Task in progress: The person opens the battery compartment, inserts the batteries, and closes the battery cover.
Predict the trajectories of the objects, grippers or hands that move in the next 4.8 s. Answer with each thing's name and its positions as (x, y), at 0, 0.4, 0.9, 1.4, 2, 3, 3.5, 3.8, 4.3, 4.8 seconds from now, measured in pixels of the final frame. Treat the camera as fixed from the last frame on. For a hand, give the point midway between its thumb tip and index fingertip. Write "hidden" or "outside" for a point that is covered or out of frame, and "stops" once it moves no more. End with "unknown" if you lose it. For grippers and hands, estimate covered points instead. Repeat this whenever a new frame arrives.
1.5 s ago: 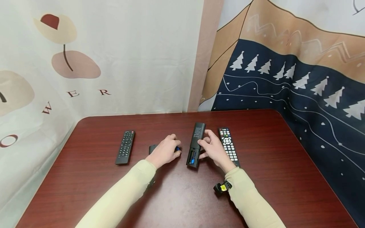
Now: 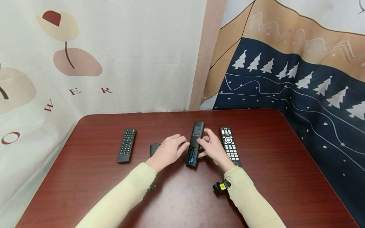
left hand: (182, 146) (185, 147) (187, 146) (187, 147) (187, 149) (188, 153) stops

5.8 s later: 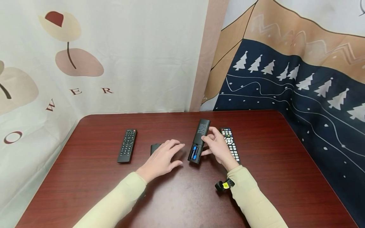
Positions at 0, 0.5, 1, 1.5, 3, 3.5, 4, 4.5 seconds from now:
black battery cover: (155, 149) (155, 149) (155, 149) (155, 149) (156, 153) (163, 153) (172, 152) (178, 149)
left hand: (179, 154) (173, 152) (168, 152) (164, 153) (157, 153) (164, 153) (170, 153) (175, 152)

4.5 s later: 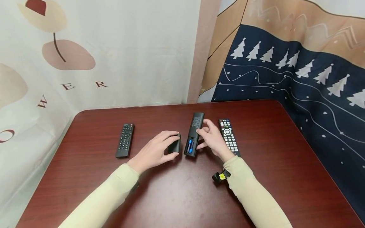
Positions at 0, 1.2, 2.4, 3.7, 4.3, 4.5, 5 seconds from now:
black battery cover: (175, 145) (182, 148) (184, 155) (186, 156) (187, 153) stops
left hand: (173, 146) (182, 151) (185, 155) (186, 156) (186, 152) stops

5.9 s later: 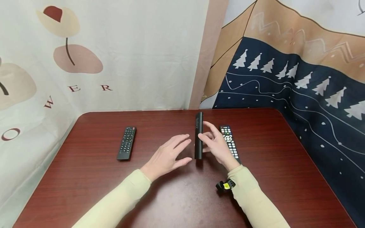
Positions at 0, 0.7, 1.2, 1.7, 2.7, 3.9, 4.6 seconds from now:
black remote with battery compartment: (198, 136) (210, 135) (222, 135) (230, 135) (243, 138) (249, 144) (248, 144)
left hand: (185, 151) (176, 145) (172, 142) (167, 140) (159, 136) (155, 129) (151, 125)
right hand: (196, 127) (207, 127) (218, 127) (225, 127) (238, 131) (243, 140) (243, 140)

